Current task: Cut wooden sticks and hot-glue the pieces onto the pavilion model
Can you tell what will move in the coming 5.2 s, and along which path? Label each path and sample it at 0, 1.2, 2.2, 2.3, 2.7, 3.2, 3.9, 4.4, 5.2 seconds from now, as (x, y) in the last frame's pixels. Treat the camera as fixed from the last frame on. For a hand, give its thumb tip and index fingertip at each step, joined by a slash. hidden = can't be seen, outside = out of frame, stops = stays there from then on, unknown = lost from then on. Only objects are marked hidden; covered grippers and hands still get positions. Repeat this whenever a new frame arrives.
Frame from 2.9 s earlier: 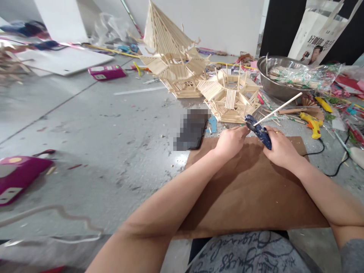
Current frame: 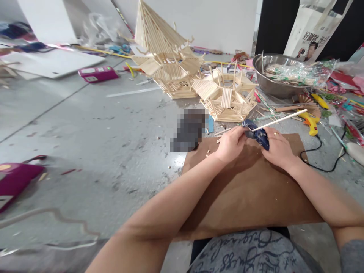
left hand: (245, 135)/(249, 133) (255, 134)/(254, 141) (256, 136)/(247, 145) (256, 136)/(249, 144) (256, 133)/(252, 140) (255, 134)/(252, 141) (254, 137)/(251, 143) stops

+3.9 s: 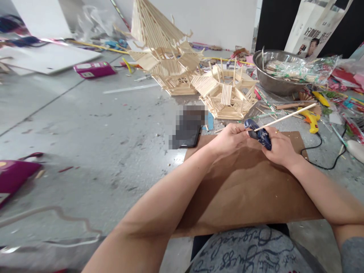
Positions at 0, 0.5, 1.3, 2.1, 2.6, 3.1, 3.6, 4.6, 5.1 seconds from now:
blue ratchet cutter: (262, 136) (260, 134) (261, 134) (261, 135) (260, 132) (265, 130) (264, 128) (269, 127) (269, 127)
long wooden stick: (283, 118) (281, 115) (281, 116) (280, 115) (276, 112) (270, 108) (261, 134) (268, 139) (276, 138)
left hand: (254, 134)/(252, 141) (255, 132)/(251, 138) (254, 132)/(250, 140) (253, 133)/(250, 138) (254, 131)/(250, 136) (251, 125)/(246, 133) (253, 136)/(249, 141) (253, 140)/(250, 146) (252, 127)/(248, 137)
right hand: (264, 145)/(260, 128) (263, 145)/(260, 130) (265, 145)/(262, 128) (264, 145)/(262, 129) (264, 143)/(262, 126) (263, 139)/(268, 120) (264, 138)/(261, 130) (260, 140)/(263, 144) (262, 137)/(262, 139)

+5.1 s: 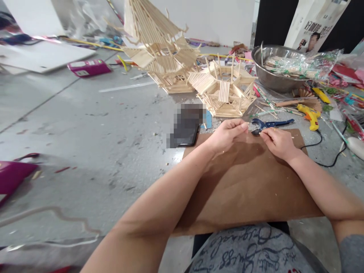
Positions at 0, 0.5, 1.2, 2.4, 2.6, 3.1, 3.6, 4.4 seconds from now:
long wooden stick: (275, 136) (270, 138) (266, 126) (261, 132) (260, 131) (259, 133) (259, 133) (261, 132)
left hand: (250, 125)/(247, 135) (254, 133)/(252, 136) (252, 134)/(250, 137) (255, 142)/(255, 145) (254, 142)/(255, 145) (256, 143)/(255, 147) (255, 143)/(255, 147) (257, 145)/(258, 149)
right hand: (261, 135)/(261, 137) (258, 141)/(258, 142) (266, 133)/(268, 131) (256, 138)/(255, 143) (256, 138)/(254, 137) (256, 139)/(255, 139) (256, 139)/(254, 139) (257, 139)/(256, 141)

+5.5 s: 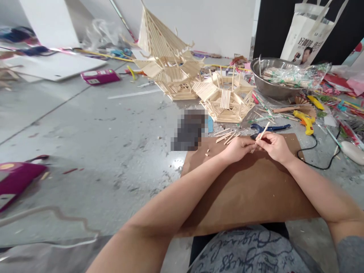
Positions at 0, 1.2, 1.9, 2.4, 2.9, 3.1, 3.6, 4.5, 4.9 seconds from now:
blue ratchet cutter: (268, 129) (272, 123) (280, 120) (273, 124) (267, 127) (264, 131) (259, 134) stops
long wooden stick: (262, 133) (243, 117) (253, 125) (252, 121) (249, 118) (251, 121) (258, 126) stops
left hand: (257, 146)/(257, 153) (247, 127)/(247, 132) (255, 137)/(251, 143) (251, 134)/(251, 141) (242, 131)/(243, 137) (243, 132)/(244, 136) (242, 134)/(244, 138) (244, 135)/(245, 137) (247, 136)/(246, 136)
right hand: (256, 141)/(256, 144) (272, 131)/(278, 130) (275, 131)/(270, 126) unknown

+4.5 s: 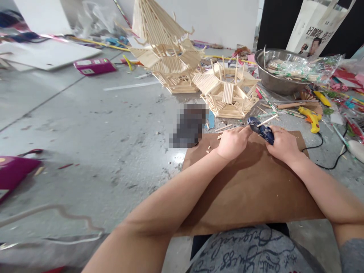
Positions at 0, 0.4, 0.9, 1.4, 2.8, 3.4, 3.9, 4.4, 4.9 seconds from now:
left hand: (247, 132)/(248, 134) (250, 132)/(249, 133) (249, 131)/(248, 136) (251, 132)/(252, 136) (253, 133)/(259, 134) (257, 132)/(257, 138) (259, 132)/(259, 137) (257, 133)/(252, 139) (256, 134)/(252, 139)

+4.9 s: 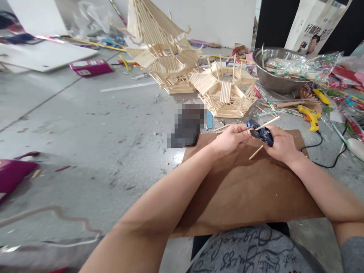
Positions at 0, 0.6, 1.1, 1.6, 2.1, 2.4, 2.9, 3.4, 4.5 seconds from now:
blue ratchet cutter: (263, 133) (262, 132) (267, 126) (273, 124) stops
long wooden stick: (263, 125) (262, 125) (262, 123) (260, 128) (259, 137) (259, 137) (258, 135) (261, 133) (243, 114)
short wooden stick piece: hidden hidden hidden hidden hidden hidden hidden (252, 133) (228, 117)
left hand: (254, 133)/(251, 139) (257, 132)/(252, 135) (254, 128)/(250, 137) (251, 131)/(249, 138) (254, 138)/(251, 144) (253, 138)/(250, 143) (254, 137)/(249, 143) (256, 132)/(254, 139) (239, 112)/(235, 124)
right hand: (265, 142)/(263, 129) (265, 141)/(262, 125) (267, 134)/(271, 115) (271, 128)/(274, 113) (259, 138)/(262, 138) (260, 139)/(264, 141) (261, 137)/(264, 141) (262, 136)/(260, 134) (239, 111)/(238, 116)

